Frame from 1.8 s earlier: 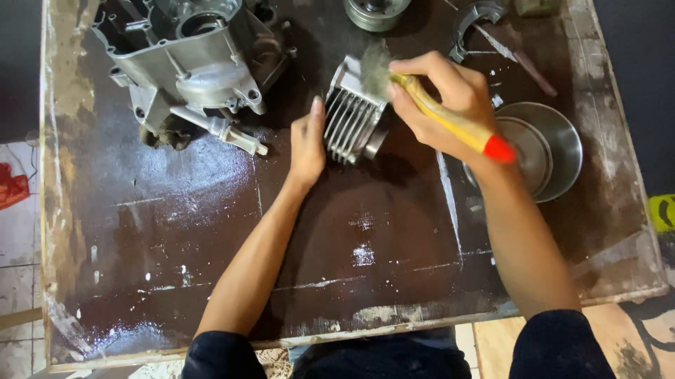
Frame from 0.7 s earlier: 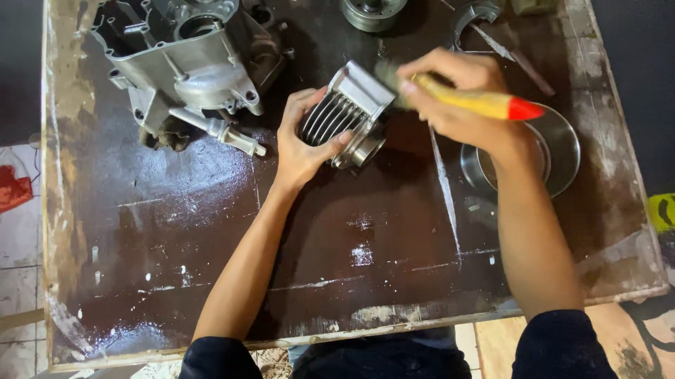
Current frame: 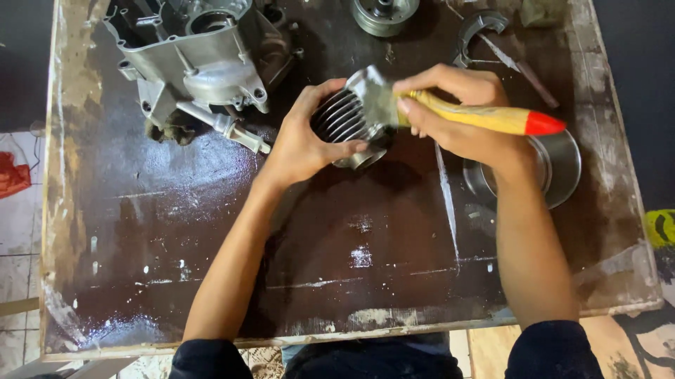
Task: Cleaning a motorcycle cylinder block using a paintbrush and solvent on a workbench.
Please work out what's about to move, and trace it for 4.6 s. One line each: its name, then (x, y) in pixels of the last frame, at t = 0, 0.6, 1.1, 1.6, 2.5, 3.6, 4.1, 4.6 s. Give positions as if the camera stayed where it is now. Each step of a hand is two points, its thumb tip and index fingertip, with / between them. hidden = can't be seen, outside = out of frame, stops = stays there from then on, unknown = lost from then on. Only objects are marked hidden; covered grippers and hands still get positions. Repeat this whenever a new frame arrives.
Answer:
yellow paintbrush with red tip: (461, 115) (464, 109) (596, 119) (581, 126) (486, 100) (458, 96) (450, 111) (483, 93)
left hand: (363, 150)/(342, 84) (349, 147)/(325, 96) (349, 138)/(315, 92) (344, 134)/(317, 94) (336, 137)/(325, 93) (358, 149)/(323, 85) (357, 147)/(320, 87) (358, 148)/(324, 91)
right hand: (402, 103)/(397, 88) (410, 86)/(410, 77) (534, 105)/(547, 90) (519, 127)/(521, 127) (419, 86)/(430, 82) (404, 83)/(410, 77) (393, 99)/(397, 92) (429, 85)/(433, 79)

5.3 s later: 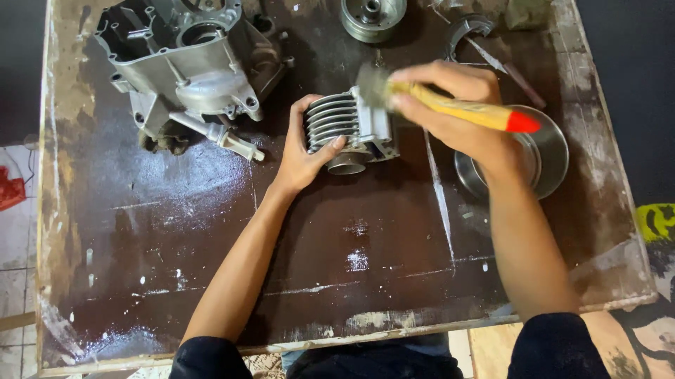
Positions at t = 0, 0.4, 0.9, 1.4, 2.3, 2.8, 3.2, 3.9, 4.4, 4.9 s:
yellow paintbrush with red tip: (446, 105) (442, 118) (430, 102) (431, 101) (441, 101) (452, 97) (463, 76) (473, 62) (455, 72) (449, 71)
left hand: (344, 140)/(321, 101) (341, 139)/(319, 97) (342, 142)/(319, 101) (339, 141)/(317, 99) (336, 139)/(316, 99) (324, 139)/(311, 99) (319, 140)/(307, 96) (321, 139)/(306, 97) (322, 140)/(307, 96) (327, 138)/(309, 99)
right hand: (395, 112)/(393, 93) (388, 106)/(383, 87) (373, 97)/(368, 85) (373, 106)/(366, 92) (389, 88)/(387, 73) (403, 80)/(400, 72) (415, 69)/(409, 62) (414, 71)/(407, 74) (415, 81)/(408, 81) (411, 84)/(407, 89)

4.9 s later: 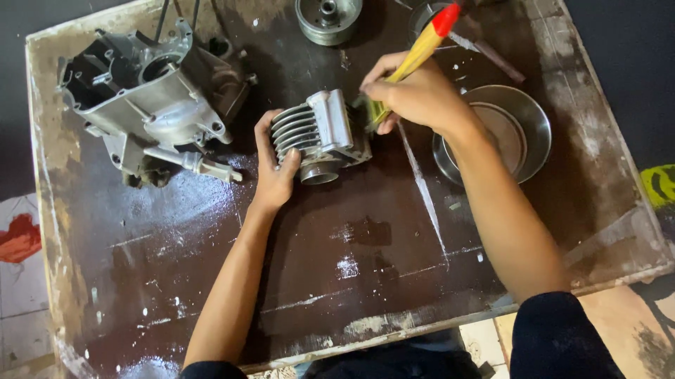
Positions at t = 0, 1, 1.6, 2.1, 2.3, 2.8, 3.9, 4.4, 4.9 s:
yellow paintbrush with red tip: (407, 67) (405, 68) (410, 65) (407, 66) (408, 63) (421, 50) (392, 92) (392, 99) (402, 110)
left hand: (298, 150)/(278, 113) (303, 148)/(279, 111) (304, 148)/(281, 114) (304, 147)/(280, 111) (304, 146)/(282, 111) (304, 146)/(281, 111) (319, 167)/(284, 108) (312, 144)/(289, 109) (310, 133)/(293, 107)
right hand: (370, 86)/(368, 91) (364, 87)/(362, 91) (360, 88)/(359, 91) (363, 80)/(361, 83) (361, 77)/(360, 81) (374, 52)/(367, 54) (337, 103)/(334, 91) (344, 90)/(337, 84) (347, 116)/(336, 109)

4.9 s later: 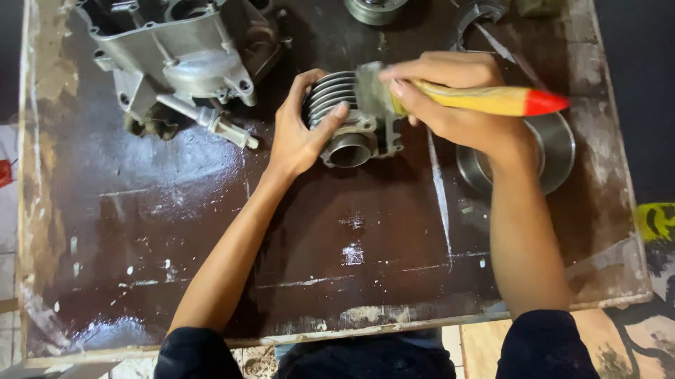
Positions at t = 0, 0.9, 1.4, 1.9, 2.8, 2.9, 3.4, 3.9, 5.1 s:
yellow paintbrush with red tip: (460, 98) (443, 85) (409, 93) (436, 93) (504, 120) (600, 118) (615, 90) (440, 85) (448, 109)
left hand: (344, 108)/(325, 77) (339, 93)/(341, 80) (316, 81)/(323, 66) (325, 92)/(342, 84) (314, 93)/(321, 89) (320, 94)/(326, 90) (320, 92)/(327, 86) (321, 93)/(328, 87) (317, 91)/(336, 85)
right hand: (398, 95)/(386, 86) (391, 82)/(386, 68) (374, 71)/(374, 55) (392, 80)/(390, 80) (454, 124)/(449, 116) (533, 100)/(534, 94) (558, 71)/(555, 72) (405, 63)/(399, 59) (402, 121)/(391, 118)

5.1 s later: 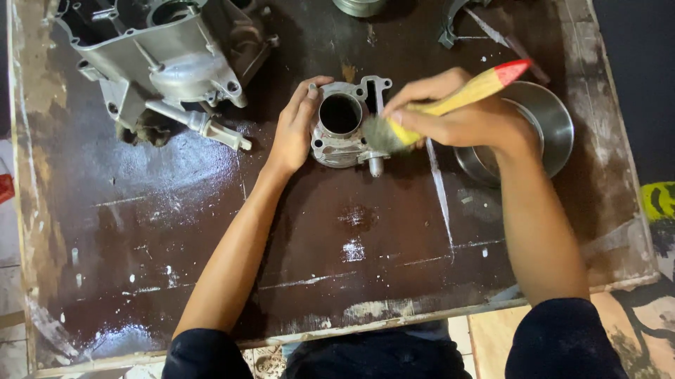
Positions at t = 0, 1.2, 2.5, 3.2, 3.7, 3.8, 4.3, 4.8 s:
yellow paintbrush with red tip: (445, 104) (432, 103) (434, 93) (448, 81) (419, 128) (391, 130) (352, 110) (344, 98)
right hand: (400, 119)/(388, 115) (389, 86)/(389, 74) (392, 75)/(382, 69) (395, 70)/(386, 71) (359, 115)/(350, 112) (340, 107)/(338, 107) (307, 101)/(313, 100) (316, 102)/(321, 110)

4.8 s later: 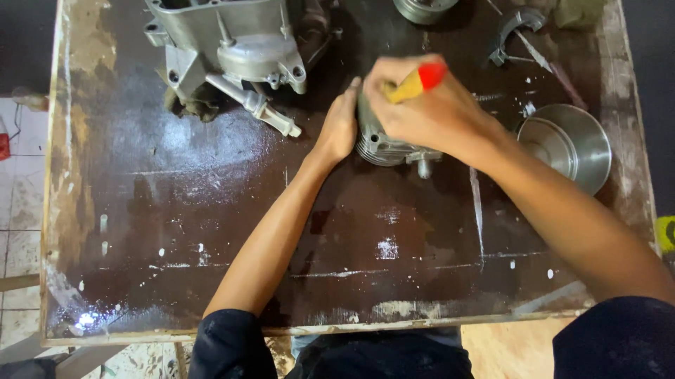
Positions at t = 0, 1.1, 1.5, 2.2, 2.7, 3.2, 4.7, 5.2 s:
yellow paintbrush with red tip: (402, 92) (473, 155) (494, 162) (446, 184) (482, 134) (482, 81) (586, 149) (486, 123)
left hand: (350, 88)/(361, 79) (352, 75)/(386, 78) (353, 77)/(385, 79) (351, 79)/(383, 80) (354, 78)/(385, 79) (355, 79)/(385, 80) (357, 77)/(384, 81) (364, 80)/(384, 82)
right hand: (375, 92)/(377, 100) (425, 130)/(423, 131) (443, 149)/(437, 148) (408, 155)/(408, 152) (450, 94)/(448, 91) (436, 66)/(434, 62) (540, 144)/(536, 144) (457, 94)/(459, 90)

